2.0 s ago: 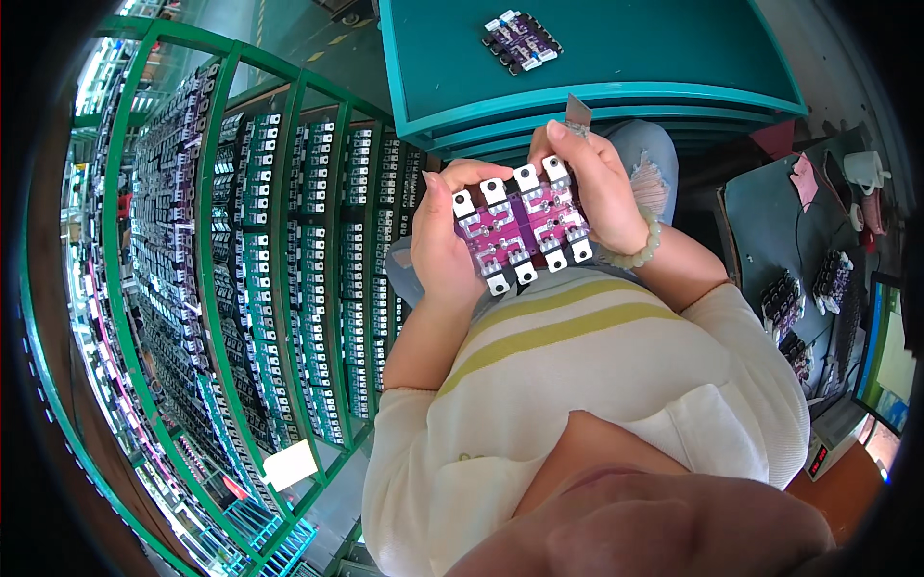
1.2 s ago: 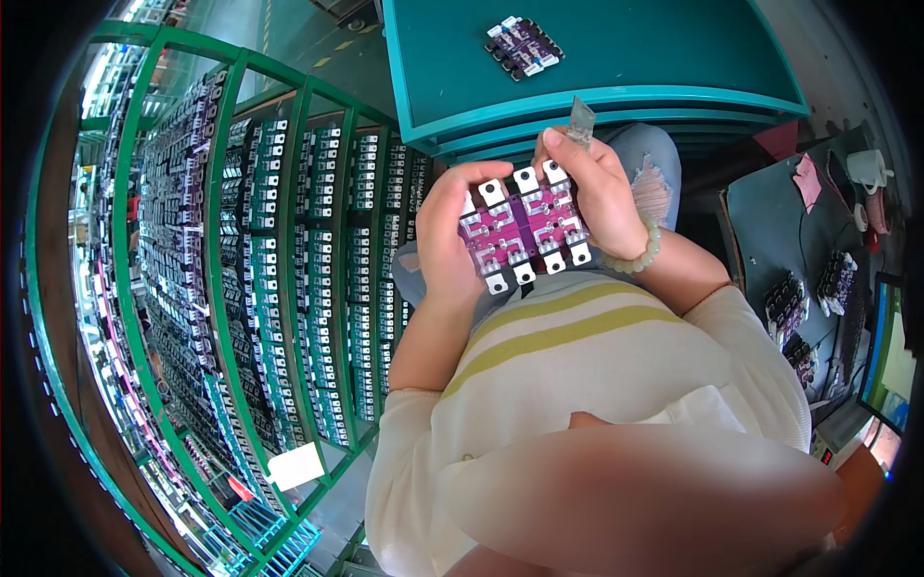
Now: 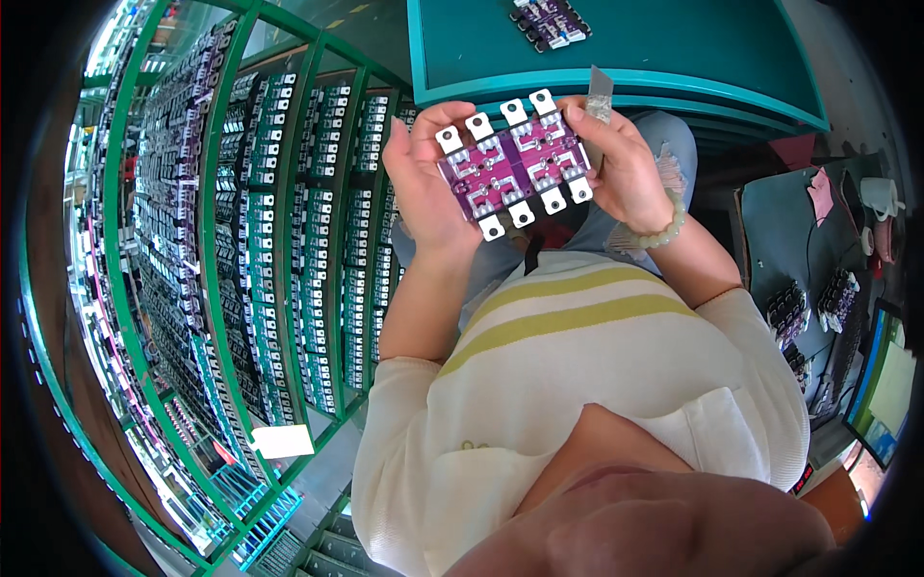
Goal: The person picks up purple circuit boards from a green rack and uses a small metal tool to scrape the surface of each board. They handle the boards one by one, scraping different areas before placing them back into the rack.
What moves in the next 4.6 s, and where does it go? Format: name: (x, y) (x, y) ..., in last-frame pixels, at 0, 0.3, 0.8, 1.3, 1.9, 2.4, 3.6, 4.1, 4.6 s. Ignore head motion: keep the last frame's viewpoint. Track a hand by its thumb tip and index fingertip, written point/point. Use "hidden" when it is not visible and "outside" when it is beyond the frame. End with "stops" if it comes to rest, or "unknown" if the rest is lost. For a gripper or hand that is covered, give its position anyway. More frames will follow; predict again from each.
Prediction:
magenta-purple circuit board: (515, 164) (518, 160) (521, 158) (521, 172) (518, 170) (517, 182) (531, 160) (544, 152) (513, 157)
metal scraper blade with taped handle: (599, 101) (598, 95) (604, 94) (625, 113) (624, 129) (638, 138) (613, 108) (625, 98) (612, 87)
left hand: (389, 124)/(458, 113) (390, 117)/(467, 105) (367, 130)/(471, 106) (357, 123)/(462, 110) (416, 113)/(474, 108) (388, 98)/(461, 103) (392, 105)/(484, 94) (459, 100)/(489, 98) (445, 164)/(448, 132)
right hand: (578, 109)/(548, 114) (577, 103)/(544, 103) (583, 99)/(547, 100) (604, 113)/(556, 114) (606, 121)/(580, 140) (604, 150)/(561, 138) (598, 109)/(564, 114) (604, 101)/(576, 112) (590, 97)/(549, 91)

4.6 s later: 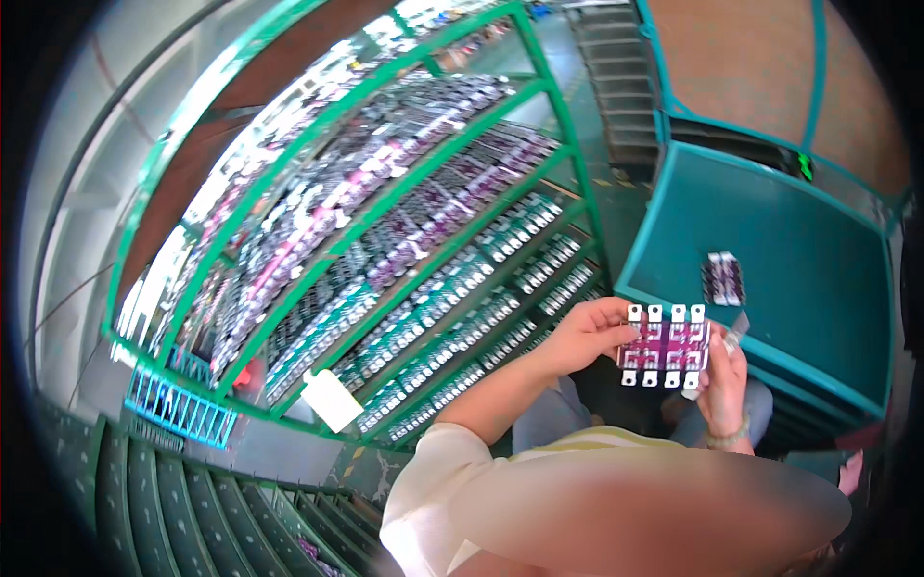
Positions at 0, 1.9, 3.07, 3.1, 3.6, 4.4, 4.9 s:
purple circuit board: (723, 278) (738, 277) (692, 341) (691, 341) (685, 350) stops
metal scraper blade with taped handle: (735, 333) hidden (744, 348) (743, 349) (743, 361) (746, 348) (742, 352)
left hand: (633, 326)/(644, 311) (408, 152)/(390, 155) (656, 319)/(674, 316) (657, 320)/(676, 318) (645, 332)/(673, 326) (644, 328)/(671, 329) (640, 325)/(669, 327)
right hand: (720, 334)/(702, 321) (723, 284)/(740, 286) (702, 369)/(722, 316) (701, 372)/(726, 315) (725, 356)/(711, 343) (731, 350)/(706, 354) (728, 351)/(706, 361)

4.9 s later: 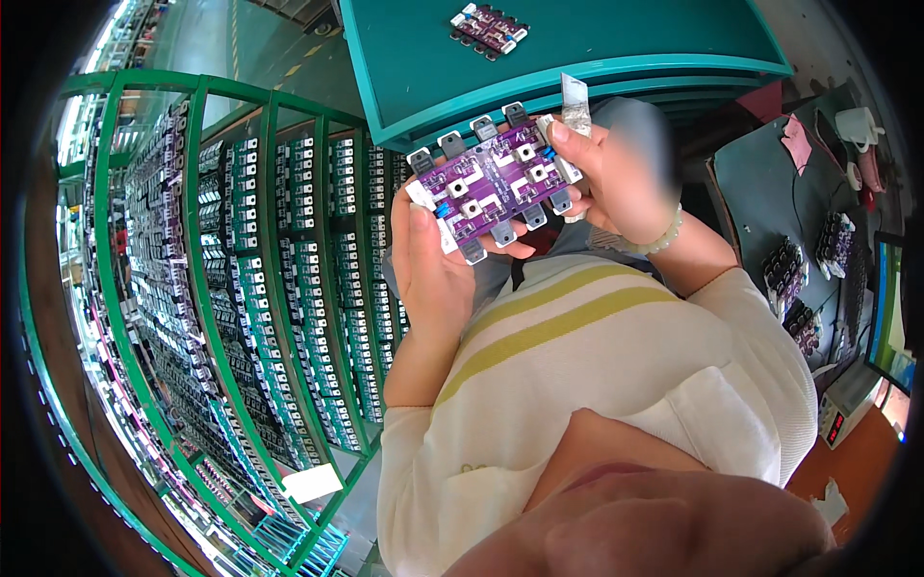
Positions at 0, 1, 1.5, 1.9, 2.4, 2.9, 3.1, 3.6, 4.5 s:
metal scraper blade with taped handle: (576, 113) (596, 125) (598, 137) (594, 141) (591, 142) (592, 132) (591, 124) stops
left hand: (401, 207)/(447, 161) (468, 203)/(453, 157) (479, 205)/(449, 164) (474, 208)/(444, 168) (476, 218)/(443, 179) (465, 204)/(453, 168) (413, 202)/(450, 163) (416, 196)/(459, 163) (401, 202)/(465, 168)
right hand: (554, 125)/(533, 158) (570, 134)/(526, 131) (569, 149)/(528, 133) (568, 156)/(524, 139) (571, 160)/(524, 142) (576, 148)/(529, 139) (575, 134)/(530, 131) (580, 129)/(529, 125) (578, 134)/(528, 141)

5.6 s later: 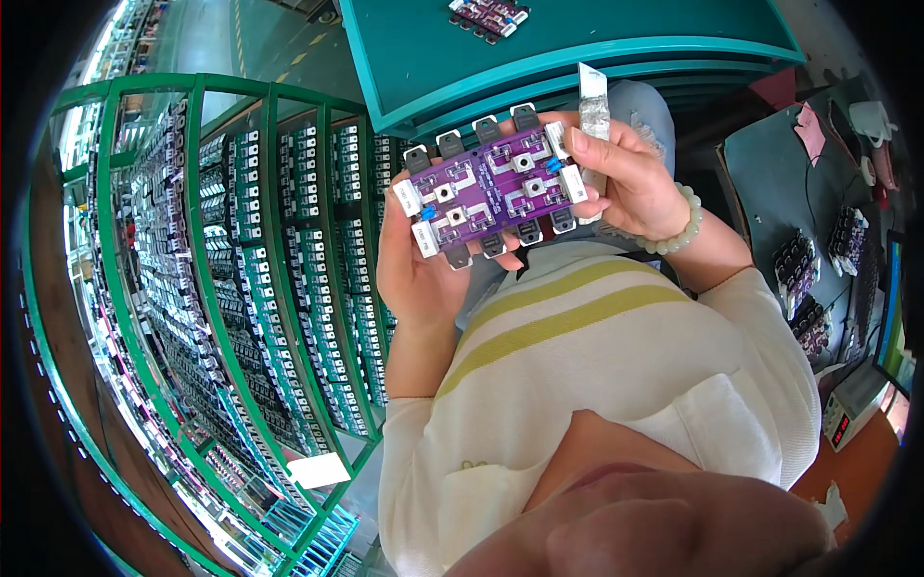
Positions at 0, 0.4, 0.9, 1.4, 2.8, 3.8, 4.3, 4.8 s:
purple circuit board: (488, 189) (474, 196) (471, 195) (465, 184) (402, 220) (471, 206) (466, 187) (463, 189)
metal scraper blade with taped handle: (593, 115) (579, 123) (570, 122) (549, 124) (488, 194) (541, 125) (557, 118) (558, 121)
left hand: (383, 203)/(434, 161) (368, 208)/(422, 167) (367, 204)/(428, 162) (460, 195)/(442, 159) (425, 215)/(338, 230) (459, 220)/(431, 220) (382, 208)/(411, 165) (392, 215)/(419, 184)
right hand: (572, 131)/(517, 130) (555, 135)/(504, 142) (547, 131)/(521, 158) (514, 151)/(490, 152) (496, 204)/(462, 144) (511, 148)/(478, 138) (524, 137)/(489, 115) (522, 140)/(488, 114)

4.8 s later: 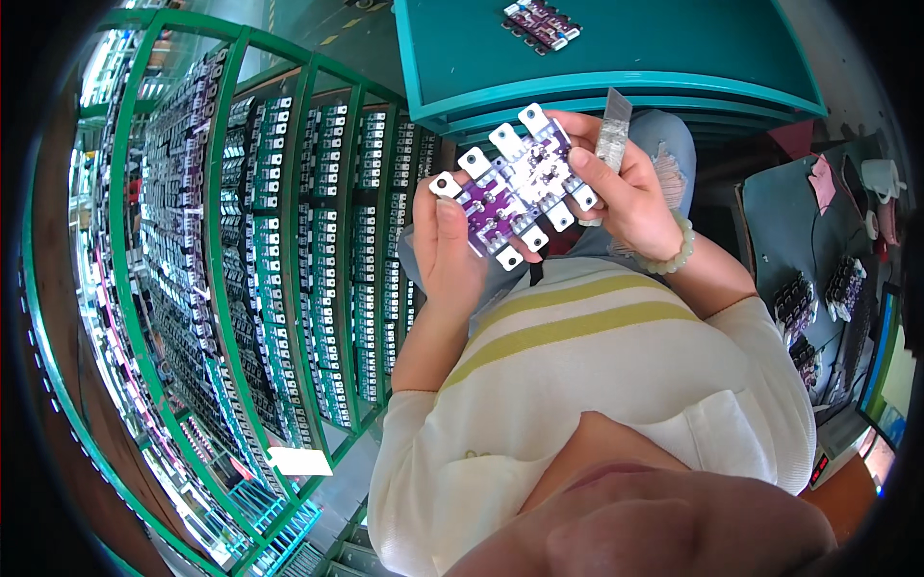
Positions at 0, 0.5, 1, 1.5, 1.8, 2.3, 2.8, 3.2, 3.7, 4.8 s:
purple circuit board: (514, 188) (515, 185) (508, 184) (508, 186) (505, 189) (500, 189) (492, 188) (491, 189) (497, 185) (493, 209)
metal scraper blade with taped handle: (612, 138) (612, 134) (609, 134) (611, 136) (613, 136) (612, 142) (611, 147) (610, 150) (612, 150) (613, 163)
left hand: (442, 200)/(469, 176) (435, 194)/(469, 161) (409, 186)/(470, 153) (404, 190)/(464, 156) (408, 190)/(465, 164) (399, 192)/(459, 162) (391, 188)/(462, 155) (395, 183)/(453, 150) (409, 172)/(461, 150) (378, 212)/(445, 178)
right hand: (578, 150)/(546, 120) (583, 147)/(548, 120) (584, 150)/(545, 122) (585, 152)/(545, 120) (582, 152)/(543, 117) (579, 159)/(540, 120) (579, 174)/(539, 122) (579, 179)/(538, 125) stops

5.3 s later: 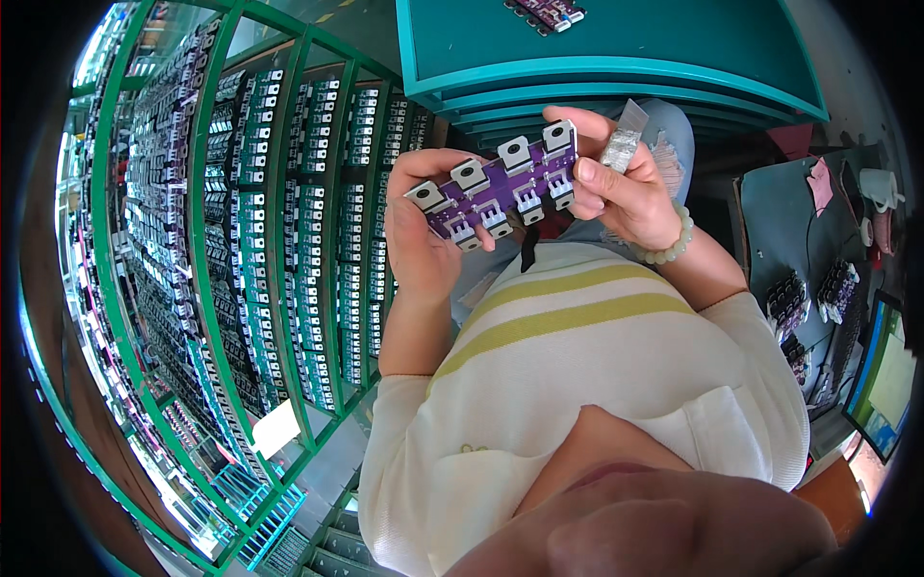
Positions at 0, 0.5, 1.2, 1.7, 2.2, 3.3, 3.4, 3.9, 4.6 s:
purple circuit board: (495, 188) (496, 179) (490, 169) (499, 167) (519, 157) (451, 127) (436, 126) (424, 139) (437, 140)
metal scraper blade with taped handle: (622, 144) (617, 139) (613, 139) (608, 127) (624, 120) (624, 119) (591, 141) (534, 144) (558, 105)
left hand: (384, 202)/(455, 157) (380, 173)/(448, 147) (382, 156)/(447, 135) (445, 175)/(459, 136) (478, 173)/(484, 131) (445, 165)/(423, 120) (438, 169)/(406, 124) (438, 184)/(385, 142) (450, 183)/(393, 134)
right hand: (585, 167)/(543, 115) (578, 158)/(542, 107) (578, 157)/(541, 109) (580, 140)/(539, 106) (596, 127)/(556, 99) (626, 105)/(572, 82) (596, 136)/(560, 99) (541, 167)/(539, 109) (556, 133)/(566, 87)

